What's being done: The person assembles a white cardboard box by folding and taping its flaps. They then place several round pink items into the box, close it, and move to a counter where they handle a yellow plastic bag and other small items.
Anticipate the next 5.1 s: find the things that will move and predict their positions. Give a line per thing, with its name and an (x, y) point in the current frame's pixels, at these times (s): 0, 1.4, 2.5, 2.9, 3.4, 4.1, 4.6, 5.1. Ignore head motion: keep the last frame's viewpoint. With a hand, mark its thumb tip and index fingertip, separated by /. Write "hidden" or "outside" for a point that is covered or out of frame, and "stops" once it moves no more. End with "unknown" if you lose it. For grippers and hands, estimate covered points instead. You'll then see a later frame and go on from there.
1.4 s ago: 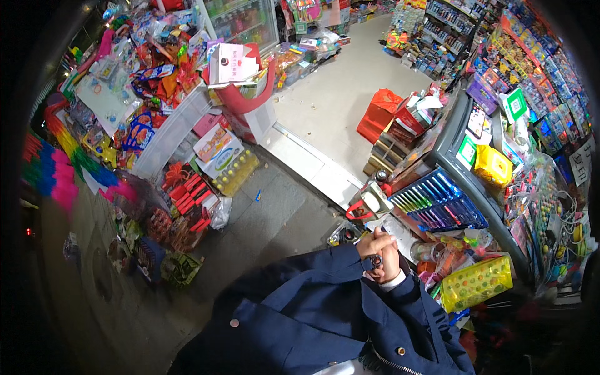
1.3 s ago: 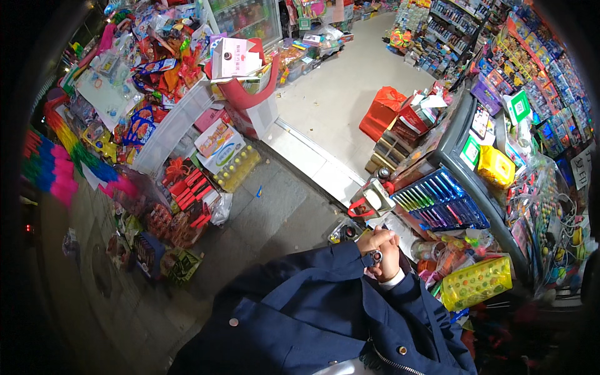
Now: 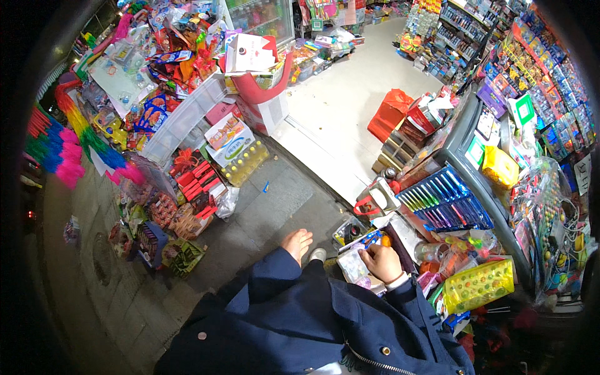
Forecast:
pink and white cardboard box: (249, 54) (234, 53) (209, 46) (216, 48) (215, 55) (256, 31) (245, 30) (222, 28)
left hand: (303, 230)/(307, 231) (203, 124)/(203, 123) (202, 79)/(220, 75) (204, 77)/(225, 73) (209, 73)/(233, 68) (224, 45)/(217, 37) (241, 56)/(239, 46) (222, 51)/(221, 54)
right hand: (359, 252)/(368, 257) (260, 45)/(259, 50) (226, 74)/(216, 72) (234, 87)/(225, 82) (250, 74)/(250, 74) (299, 58)/(295, 47) (296, 65)/(293, 52) (296, 42)/(307, 35)

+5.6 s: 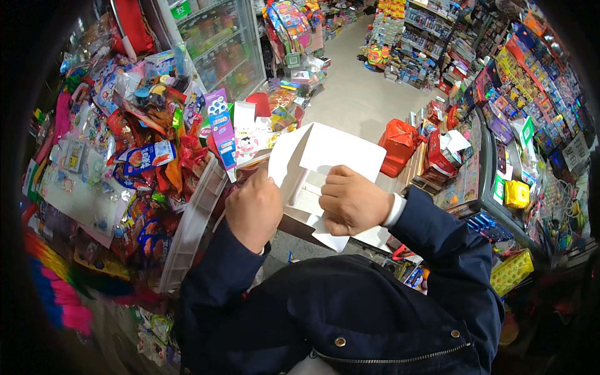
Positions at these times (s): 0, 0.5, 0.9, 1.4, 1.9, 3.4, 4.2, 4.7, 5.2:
pink and white cardboard box: (321, 178) (335, 206) (334, 207) (332, 205) (344, 223) (359, 259) (352, 261) (357, 256) (350, 246)
left hand: (270, 180)/(268, 173) (298, 194)/(309, 181) (298, 213)/(290, 186) (292, 210)/(292, 182) (303, 217)/(331, 193) (354, 245)/(356, 192) (332, 252)/(342, 203) (347, 249)/(344, 201) (346, 246)/(352, 207)
right hand: (333, 219)/(338, 210) (341, 239)/(357, 229) (351, 243)/(369, 234) (366, 196)/(383, 160) (361, 204)/(370, 166) (379, 246)/(368, 204) (352, 251)/(355, 240) (394, 236)/(416, 211) (401, 230)/(386, 218)

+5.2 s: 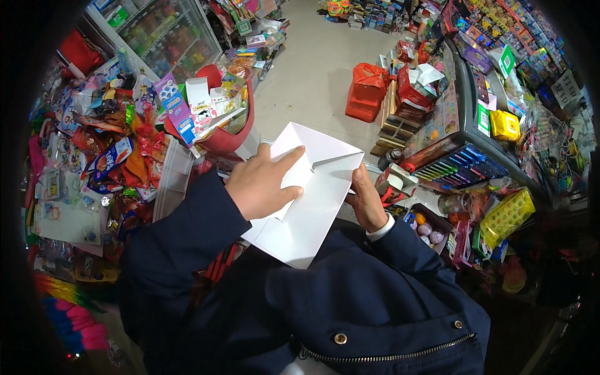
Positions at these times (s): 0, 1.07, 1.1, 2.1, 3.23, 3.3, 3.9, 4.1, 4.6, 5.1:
pink and white cardboard box: (302, 195) (283, 140) (274, 130) (268, 156) (273, 180) (270, 180) (274, 182) (279, 185) (289, 191) (282, 195)
left hand: (292, 195)/(295, 151) (238, 150)/(250, 140) (223, 136)/(246, 136) (233, 131)/(241, 127) (265, 154)/(272, 156) (265, 155)/(272, 159) (270, 157)/(276, 161) (273, 152)/(277, 159) (276, 151)/(292, 144) (272, 152)/(287, 149)
right hand: (357, 168)/(345, 158) (299, 153)/(334, 90) (282, 160)/(319, 82) (247, 179)/(204, 143) (277, 146)/(284, 141) (278, 149)/(284, 143) (300, 169)/(308, 170) (308, 154)/(315, 151) (310, 144)/(314, 127) (308, 149)/(314, 137)

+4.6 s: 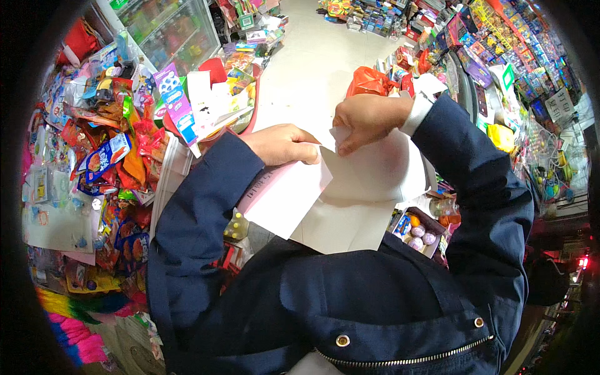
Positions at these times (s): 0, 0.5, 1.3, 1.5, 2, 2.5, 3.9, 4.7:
pink and white cardboard box: (319, 202) (314, 205) (311, 201) (321, 198) (323, 156) (327, 146) (303, 208) (332, 194)
left hand: (311, 160)/(319, 153) (307, 162)/(315, 158) (312, 155)/(308, 159) (318, 158)/(314, 164) (317, 168)/(306, 130) (309, 203)/(301, 168) (326, 190)/(312, 181) (335, 170)/(333, 141)
right hand: (345, 155)/(344, 138) (344, 161)/(349, 148) (352, 153)/(323, 118) (359, 164)/(352, 141) (356, 163)/(373, 161) (357, 116)/(357, 126) (359, 186)/(356, 176) (347, 144)/(349, 139)

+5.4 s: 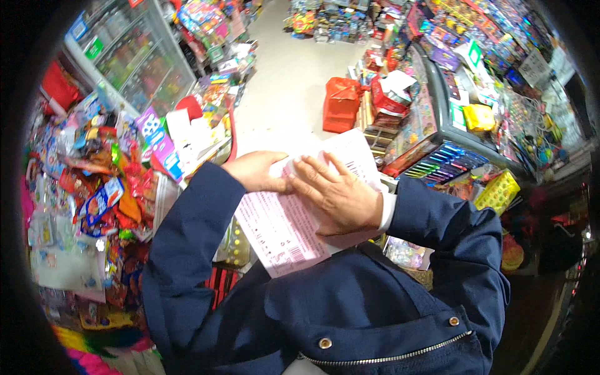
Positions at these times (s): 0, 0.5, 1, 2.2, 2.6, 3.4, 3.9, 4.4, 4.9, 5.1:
pink and white cardboard box: (300, 220) (295, 213) (276, 174) (281, 229) (281, 233) (281, 234) (255, 174) (266, 170) (267, 232) (270, 223)
pink and white cardboard lid panel: hidden (339, 195) (289, 159) (275, 171) (286, 157) (319, 147) (382, 136) (320, 206) (321, 215) (329, 206)
left hand: (292, 189)/(293, 169) (280, 191)/(269, 153) (259, 192)/(243, 164) (259, 208)/(255, 216) (263, 213)/(276, 198) (260, 212)/(272, 194) (221, 180)/(224, 163) (259, 160)/(246, 148) (269, 181)/(268, 185) (271, 179)/(274, 172)
right hand: (321, 231)/(296, 177) (338, 171)/(339, 174) (311, 124)/(304, 127) (282, 156)/(291, 153) (298, 137)/(303, 140) (331, 131)/(334, 126) (404, 121)/(406, 112) (278, 187)/(277, 153) (264, 208)/(269, 204) (277, 187)/(285, 195)

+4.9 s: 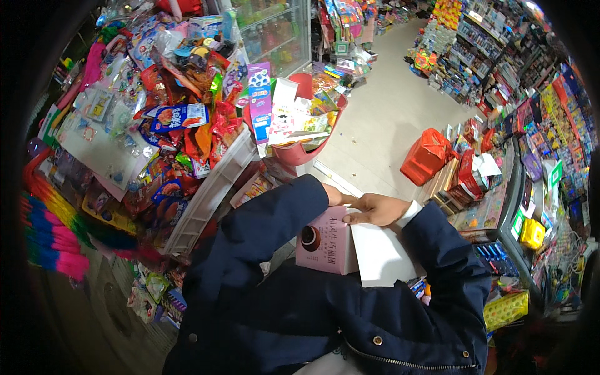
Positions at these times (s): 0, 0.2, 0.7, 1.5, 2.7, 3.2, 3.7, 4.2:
pink and white cardboard box: (326, 239) (337, 234) (336, 247) (341, 240) (284, 200) (272, 183) (273, 177) (307, 175)
pink and white cardboard lid panel: (384, 253) (395, 248) (394, 265) (402, 265) (349, 140) (282, 110) stops
left hand: (352, 196)/(346, 198) (363, 199)/(365, 193) (359, 216)/(352, 219) (366, 208)/(363, 207) (253, 170)/(256, 168) (246, 150)/(247, 154) (266, 138)/(265, 136) (284, 136)/(283, 140)
right hand: (344, 220)/(344, 217) (363, 209)/(362, 218) (360, 231)/(363, 229) (369, 232)/(374, 225) (362, 124)/(355, 128) (257, 154)/(253, 141) (287, 121)/(287, 122) (301, 128)/(306, 125)

